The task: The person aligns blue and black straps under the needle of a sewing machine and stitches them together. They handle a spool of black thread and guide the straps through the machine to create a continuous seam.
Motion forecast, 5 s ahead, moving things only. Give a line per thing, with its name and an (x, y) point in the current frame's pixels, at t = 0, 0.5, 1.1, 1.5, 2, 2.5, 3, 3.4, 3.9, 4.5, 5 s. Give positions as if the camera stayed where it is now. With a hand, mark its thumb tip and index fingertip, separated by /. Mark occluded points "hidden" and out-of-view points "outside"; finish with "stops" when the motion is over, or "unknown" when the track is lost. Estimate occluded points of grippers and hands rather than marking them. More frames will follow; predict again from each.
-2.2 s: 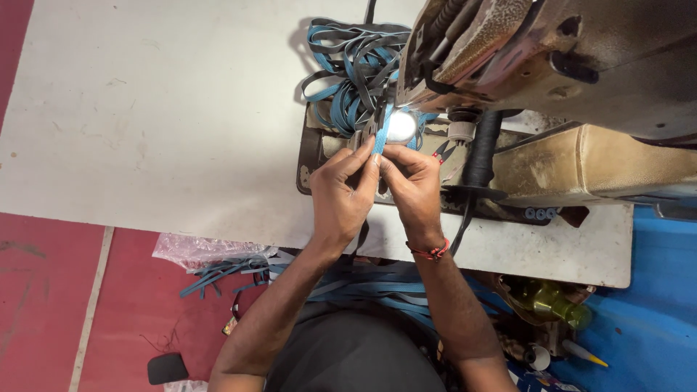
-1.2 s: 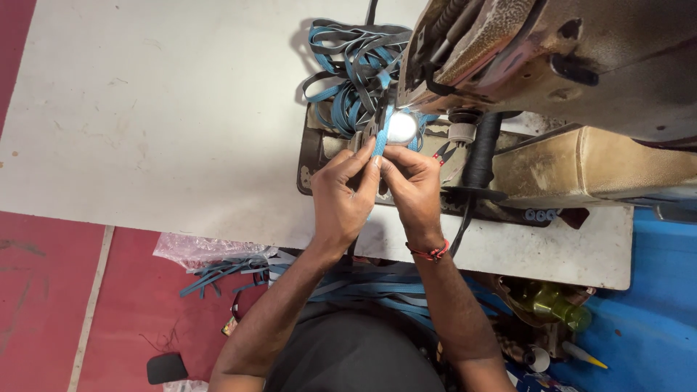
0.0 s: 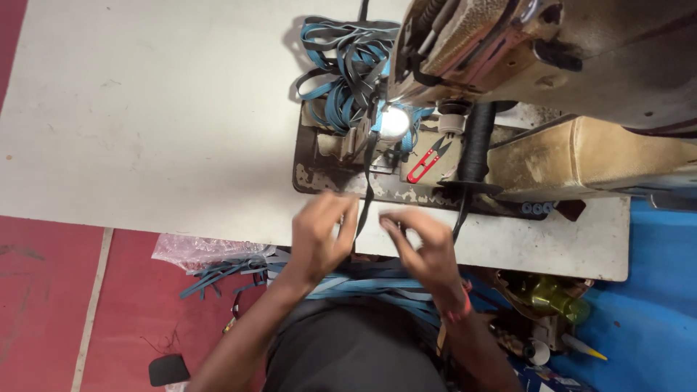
blue strap: hidden (356, 282) (363, 273) (380, 244) (404, 216) (373, 170) (371, 161) (376, 150) (377, 129) stops
black strap: (368, 194) (368, 194) (368, 194) (368, 194) (368, 194) (367, 218) (365, 212) (365, 210) (366, 212) (354, 242) (355, 240)
left hand: (351, 205)/(351, 195) (337, 269)/(340, 267) (351, 275)/(362, 260) (359, 248)/(371, 244) (394, 235)/(395, 215) (374, 154)/(381, 170) (371, 137)/(376, 158) (374, 130)/(366, 156) (373, 145)/(369, 127) stops
right hand: (387, 220)/(385, 207) (374, 285)/(372, 274) (372, 280)/(370, 262) (391, 257)/(387, 236) (406, 219)/(422, 178) (375, 167)/(364, 159) (371, 156)/(360, 155) (372, 154)/(360, 150) (374, 151)/(364, 142) stops

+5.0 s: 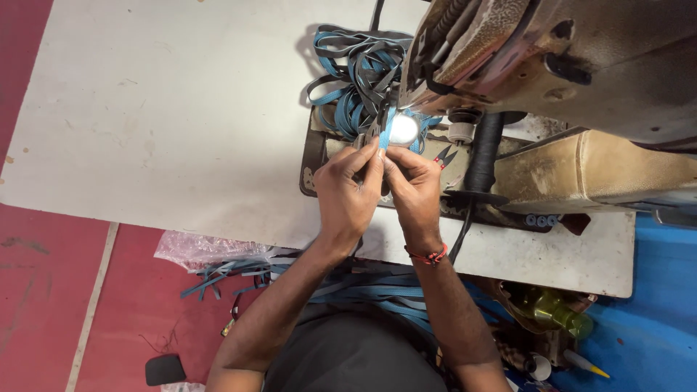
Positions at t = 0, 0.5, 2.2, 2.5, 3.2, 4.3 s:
blue strap: (386, 136) (385, 136) (370, 148) (345, 190) (382, 193) (369, 130)
black strap: (360, 242) (366, 232) (357, 213) stops
left hand: (380, 153)/(378, 137) (379, 152)/(378, 136) (360, 166)/(359, 146) (321, 204)/(323, 194) (377, 187)/(375, 179) (357, 148)/(365, 144)

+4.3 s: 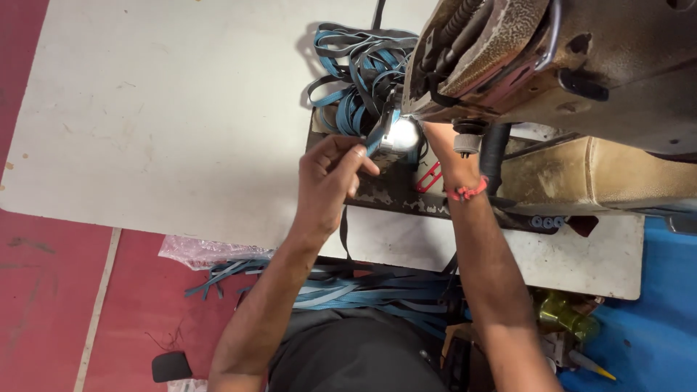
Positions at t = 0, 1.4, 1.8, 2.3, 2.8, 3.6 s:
blue strap: (376, 137) (349, 212) (358, 190) stops
round shiny metal bobbin cover: (402, 134) (405, 134) (433, 144) stops
left hand: (363, 154)/(370, 150) (392, 142)/(374, 86) (398, 157)/(402, 99) (398, 157)/(395, 115) (402, 161)/(404, 116) (398, 161)/(410, 122)
right hand: (412, 98)/(414, 83) (409, 145)/(419, 123) (420, 176)/(439, 142) (378, 240)/(380, 214) (373, 239)/(374, 221) (406, 140)/(412, 118)

